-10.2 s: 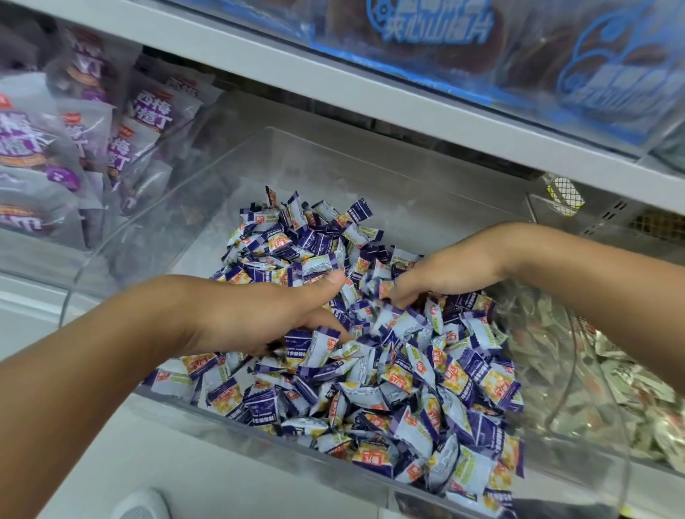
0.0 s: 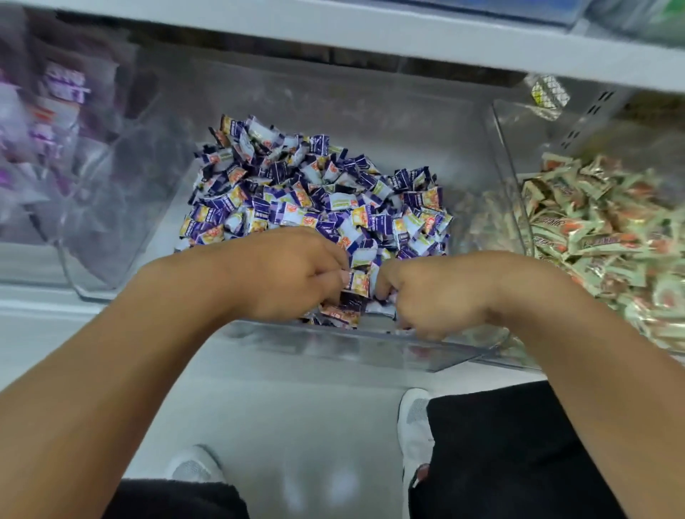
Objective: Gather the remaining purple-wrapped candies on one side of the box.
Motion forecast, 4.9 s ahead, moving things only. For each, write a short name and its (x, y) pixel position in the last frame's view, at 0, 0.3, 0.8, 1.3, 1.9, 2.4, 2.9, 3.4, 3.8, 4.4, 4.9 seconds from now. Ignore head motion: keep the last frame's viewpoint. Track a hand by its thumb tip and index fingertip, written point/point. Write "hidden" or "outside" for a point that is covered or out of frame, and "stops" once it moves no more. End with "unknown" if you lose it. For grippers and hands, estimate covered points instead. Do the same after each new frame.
pile of purple-wrapped candies: (319, 219) (318, 222) (321, 228) (324, 228) (319, 228) (318, 234) (319, 235) (326, 240) (320, 231) (329, 242) (322, 231)
left hand: (355, 270)/(331, 303) (322, 267)/(306, 295) (354, 259)/(344, 272) (353, 254)/(327, 311) (364, 256)/(343, 279) (306, 231)/(275, 263) (324, 240)/(308, 269) (326, 197)/(325, 236) (333, 235)/(332, 249) (341, 206)/(320, 271) (354, 206)/(355, 252)
right hand: (395, 309)/(393, 310) (390, 289)/(365, 289) (423, 266)/(413, 283) (429, 262)/(427, 282) (432, 209)/(387, 209) (403, 306)/(373, 315) (383, 267)/(346, 266) (413, 228)/(384, 239) (377, 287)/(344, 275) (404, 215)/(391, 214) (411, 288)/(394, 307)

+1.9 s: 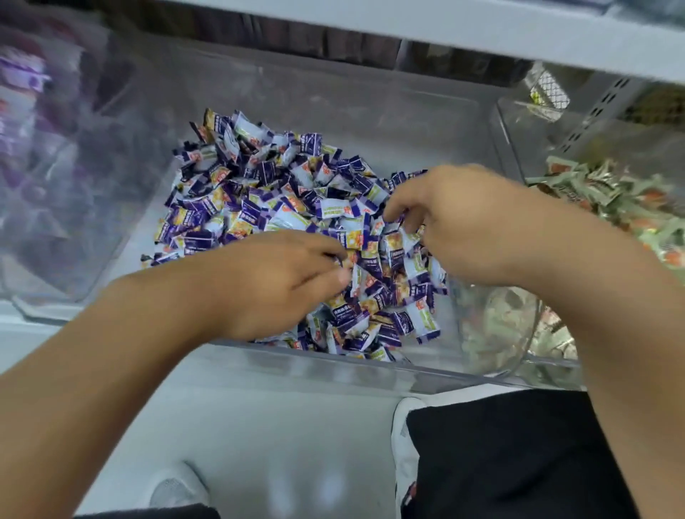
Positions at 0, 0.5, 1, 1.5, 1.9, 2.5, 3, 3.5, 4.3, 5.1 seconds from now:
pile of purple-wrapped candies: (310, 235) (310, 241) (311, 242) (318, 248) (311, 238) (322, 250) (314, 238) (315, 247) (296, 239) (297, 249)
left hand: (360, 268)/(336, 291) (296, 239)/(262, 272) (316, 249)/(299, 278) (318, 202)/(317, 243) (325, 243)/(324, 257) (335, 211)/(311, 282) (350, 212)/(349, 260) (305, 184)/(314, 268) (284, 185)/(311, 216) (288, 208)/(313, 238)
right hand: (435, 215)/(385, 215) (402, 321)/(368, 329) (380, 277)/(339, 275) (413, 237)/(381, 247) (374, 299)/(337, 285) (403, 220)/(388, 219) (411, 303)/(391, 322) (405, 257)/(344, 267) (391, 271)/(331, 274) (345, 298)/(341, 284)

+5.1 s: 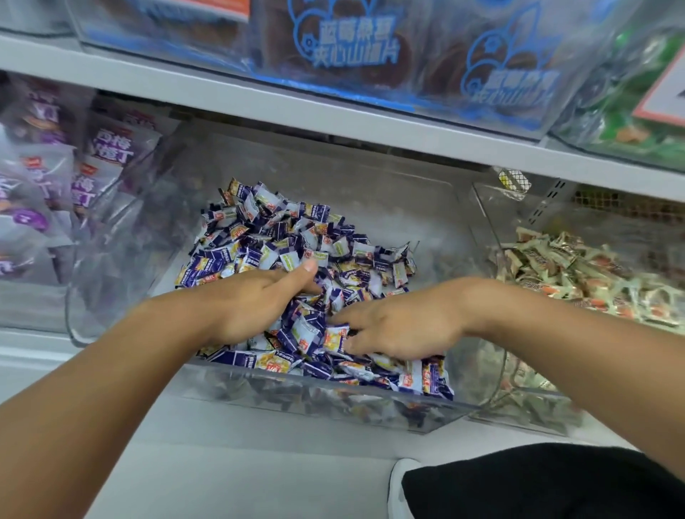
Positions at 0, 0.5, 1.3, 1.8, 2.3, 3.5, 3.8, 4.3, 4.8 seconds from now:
pile of purple-wrapped candies: (316, 294) (322, 299) (321, 294) (323, 293) (303, 300) (319, 305) (310, 304) (318, 308) (315, 308)
left hand: (317, 258)/(329, 286) (316, 259)/(332, 292) (315, 264)/(327, 293) (313, 261)/(327, 289) (270, 226)/(287, 263) (293, 278)/(296, 294) (272, 285)/(288, 293) (234, 260)/(237, 276) (241, 264)/(218, 291)
right hand: (357, 339)/(349, 328) (398, 255)/(391, 251) (386, 268)/(403, 269) (335, 244)/(339, 290) (353, 323)/(387, 368) (275, 236)/(265, 225) (340, 294)/(334, 271) (235, 244)/(209, 214) (348, 291)/(343, 283)

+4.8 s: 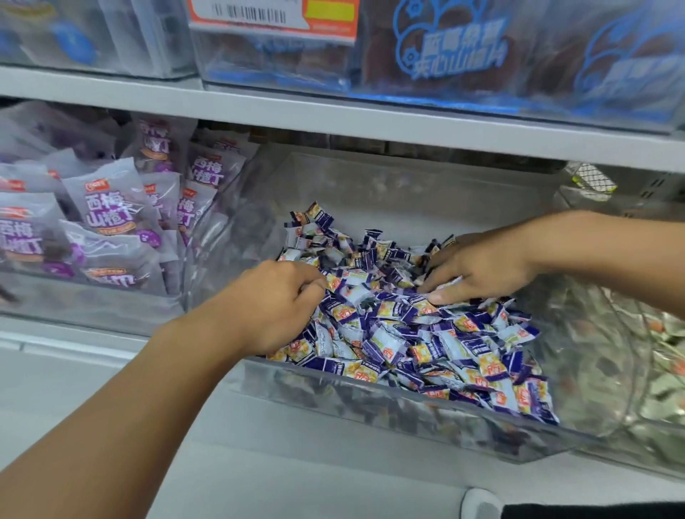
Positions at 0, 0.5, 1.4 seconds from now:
pile of purple-wrapped candies: (396, 321) (439, 321) (465, 298)
clear plastic bin: (401, 303) (424, 306) (443, 291)
left hand: (320, 276)/(300, 303) (419, 401)/(391, 350) (542, 392)/(511, 345)
right hand: (427, 303)/(414, 295) (484, 489)/(500, 429) (623, 441)/(634, 384)

